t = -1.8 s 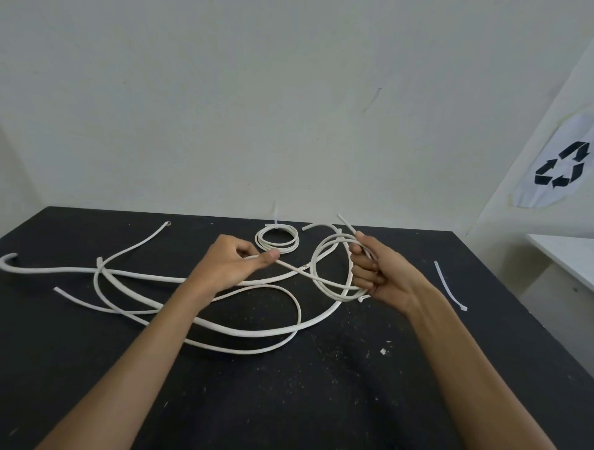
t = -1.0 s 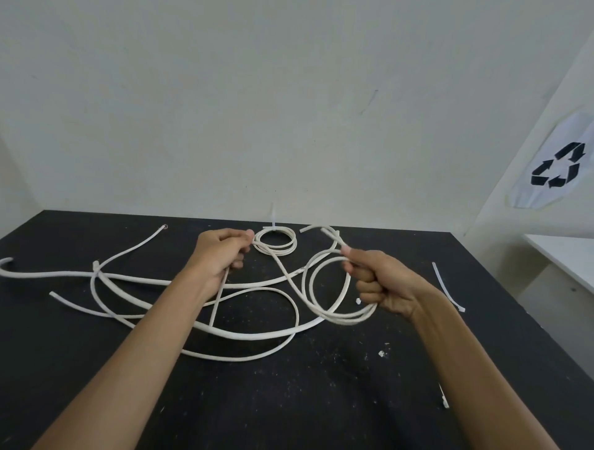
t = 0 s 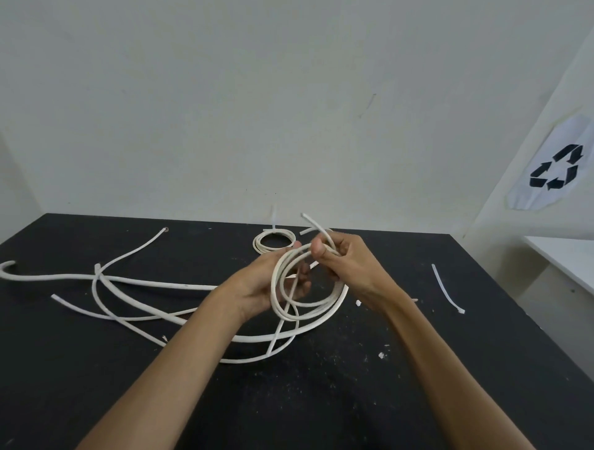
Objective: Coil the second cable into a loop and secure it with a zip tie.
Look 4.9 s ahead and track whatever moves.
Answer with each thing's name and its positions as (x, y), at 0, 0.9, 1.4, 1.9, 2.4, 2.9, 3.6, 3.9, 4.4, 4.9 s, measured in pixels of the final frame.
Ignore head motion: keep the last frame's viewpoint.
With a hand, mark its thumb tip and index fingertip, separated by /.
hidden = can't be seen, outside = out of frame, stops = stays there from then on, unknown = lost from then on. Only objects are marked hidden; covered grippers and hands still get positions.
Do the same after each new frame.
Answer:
thin white cable: (304, 282) (291, 298) (296, 290) (299, 293) (306, 291) (316, 277) (330, 285) (330, 292) (372, 303) (353, 296)
left hand: (306, 246)/(313, 258) (302, 271)/(315, 272) (282, 246)/(288, 270) (293, 240)/(301, 249) (275, 247)/(280, 257) (280, 255)/(278, 250) (296, 255)/(314, 270) (325, 247)/(318, 273) (357, 262)/(345, 282) (342, 258)/(348, 280)
right hand: (309, 242)/(310, 262) (293, 260)/(288, 277) (317, 250)/(311, 270) (314, 257)/(317, 277) (320, 251)/(306, 269) (343, 226)/(335, 262) (345, 241)/(354, 261) (341, 242)/(346, 270) (389, 259)/(384, 276) (404, 275)/(393, 265)

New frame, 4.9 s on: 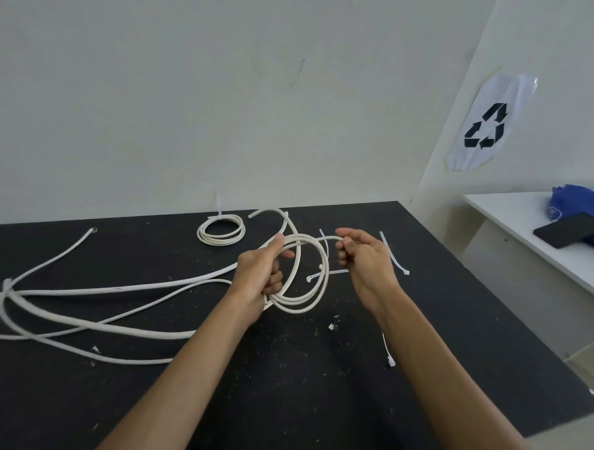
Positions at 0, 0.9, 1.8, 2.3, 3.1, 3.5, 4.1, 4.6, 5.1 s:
thin white cable: (298, 273) (262, 248) (244, 237) (253, 245) (263, 261) (270, 261) (269, 279) (268, 277) (264, 282)
left hand: (282, 237)/(291, 258) (236, 236)/(240, 245) (229, 249)/(231, 247) (242, 265)/(258, 263) (248, 220)/(248, 247) (247, 230)/(264, 231) (260, 238)/(264, 250) (244, 239)/(250, 247) (249, 249)/(254, 258)
right hand: (346, 245)/(335, 237) (339, 246)/(328, 243) (263, 261)/(258, 262) (274, 256)/(283, 256) (283, 250)/(267, 241) (285, 249)/(274, 227) (283, 247)/(274, 241) (298, 244)/(295, 248) (298, 246)/(284, 242)

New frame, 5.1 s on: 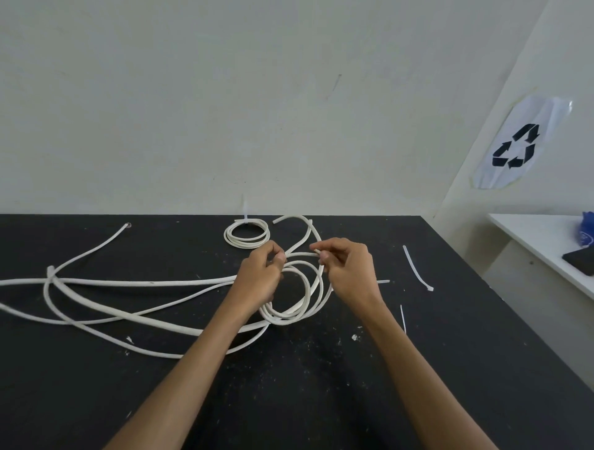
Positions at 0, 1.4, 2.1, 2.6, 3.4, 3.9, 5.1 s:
thin white cable: (291, 288) (296, 284) (308, 290) (302, 278) (315, 286) (313, 286) (303, 282)
left hand: (279, 254)/(283, 263) (282, 243)/(287, 246) (296, 253)/(300, 263) (277, 245)/(282, 257) (299, 256)/(298, 263) (293, 257)/(303, 258) (283, 232)/(284, 243)
right hand: (326, 254)/(313, 250) (300, 256)/(292, 249) (312, 257)/(309, 265) (319, 252)/(312, 266) (324, 256)/(337, 273) (327, 257)/(317, 259) (331, 239)/(323, 257)

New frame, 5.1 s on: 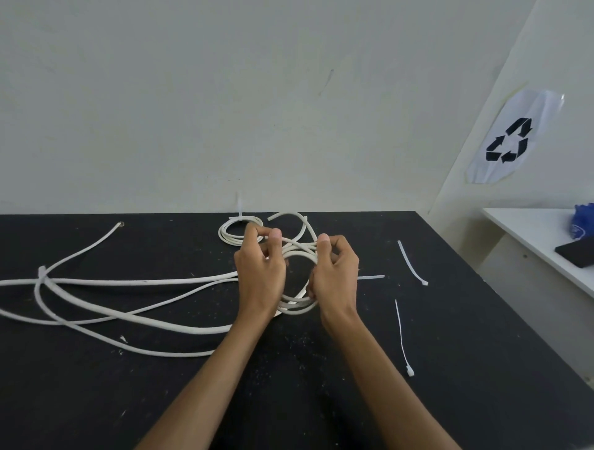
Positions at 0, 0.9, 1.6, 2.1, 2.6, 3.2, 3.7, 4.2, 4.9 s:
thin white cable: (297, 278) (330, 280) (340, 289) (309, 269) (305, 259) (289, 265) (282, 268) (280, 272) (295, 272)
white zip tie: (345, 246) (345, 246) (345, 246) (345, 246) (357, 226) (344, 230) (310, 239) (314, 225) (316, 236)
left hand: (277, 228)/(278, 239) (313, 241)/(314, 253) (341, 255)/(344, 274) (303, 239)/(315, 253) (296, 230)/(298, 242) (283, 230)/(285, 253) (282, 232)/(287, 250) (279, 237)/(282, 254) (300, 234)/(299, 254)
right hand: (325, 235)/(317, 253) (357, 249)/(358, 263) (369, 258)/(365, 268) (359, 264)/(344, 254) (361, 233)/(359, 233) (350, 213)/(345, 216) (320, 226)/(319, 223) (321, 215)/(317, 213) (326, 220)/(323, 225)

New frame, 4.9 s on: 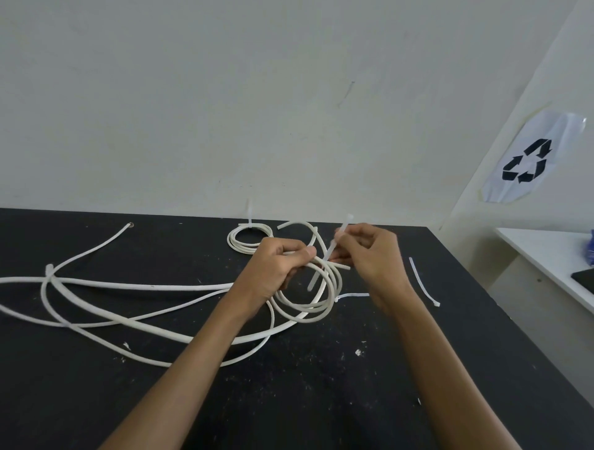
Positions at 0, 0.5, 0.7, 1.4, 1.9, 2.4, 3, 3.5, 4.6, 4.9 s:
thin white cable: (307, 289) (307, 293) (302, 294) (302, 294) (305, 294) (307, 297) (307, 299) (309, 302) (305, 309) (307, 310)
white zip tie: (329, 251) (319, 262) (316, 256) (313, 248) (319, 245) (320, 248) (316, 252) (319, 258) (321, 265) (318, 264)
left hand: (314, 249)/(313, 271) (312, 250)/(298, 266) (307, 253)/(298, 265) (303, 257)/(292, 264) (309, 253)/(304, 262) (310, 254)/(319, 256) (309, 255)/(315, 261) (308, 260)/(316, 266) (308, 268)/(315, 273) (310, 271)/(315, 276)
right hand: (341, 235)/(337, 239) (324, 247)/(325, 242) (323, 254)/(321, 239) (297, 277)/(312, 236) (310, 253)/(317, 244) (314, 252)/(320, 246) (310, 254)/(315, 230) (316, 251)/(317, 242) (322, 258)/(325, 254) (319, 255)/(320, 253)

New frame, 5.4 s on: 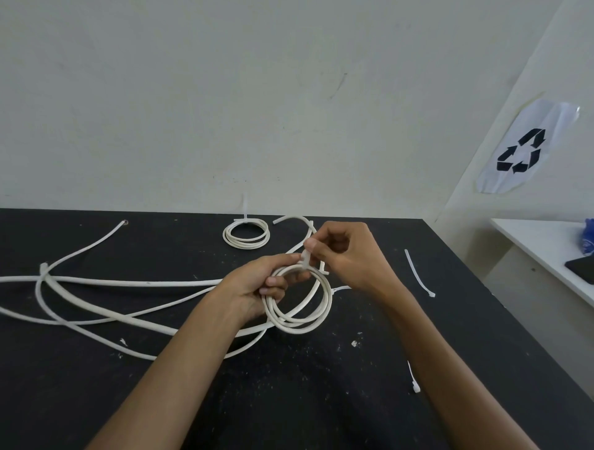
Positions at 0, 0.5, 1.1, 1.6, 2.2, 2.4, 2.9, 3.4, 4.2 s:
thin white cable: (297, 299) (294, 298) (295, 296) (304, 294) (307, 295) (307, 292) (305, 292) (308, 301) (274, 272)
white zip tie: (306, 257) (307, 259) (313, 256) (322, 247) (321, 246) (319, 246) (316, 237) (322, 239) (276, 229)
left hand: (301, 260)/(304, 266) (299, 260)/(303, 262) (300, 256)/(306, 262) (304, 251)/(304, 263) (309, 251)/(302, 261) (308, 249)/(315, 246) (311, 246)/(320, 255) (315, 259)/(320, 263) (276, 233)/(277, 237)
right hand: (307, 242)/(310, 251) (312, 251)/(318, 255) (327, 234)/(329, 241) (337, 218)/(338, 224) (329, 210)/(331, 217) (324, 211)/(329, 218) (319, 205)/(322, 215) (326, 209)/(327, 216) (300, 255)/(293, 249)

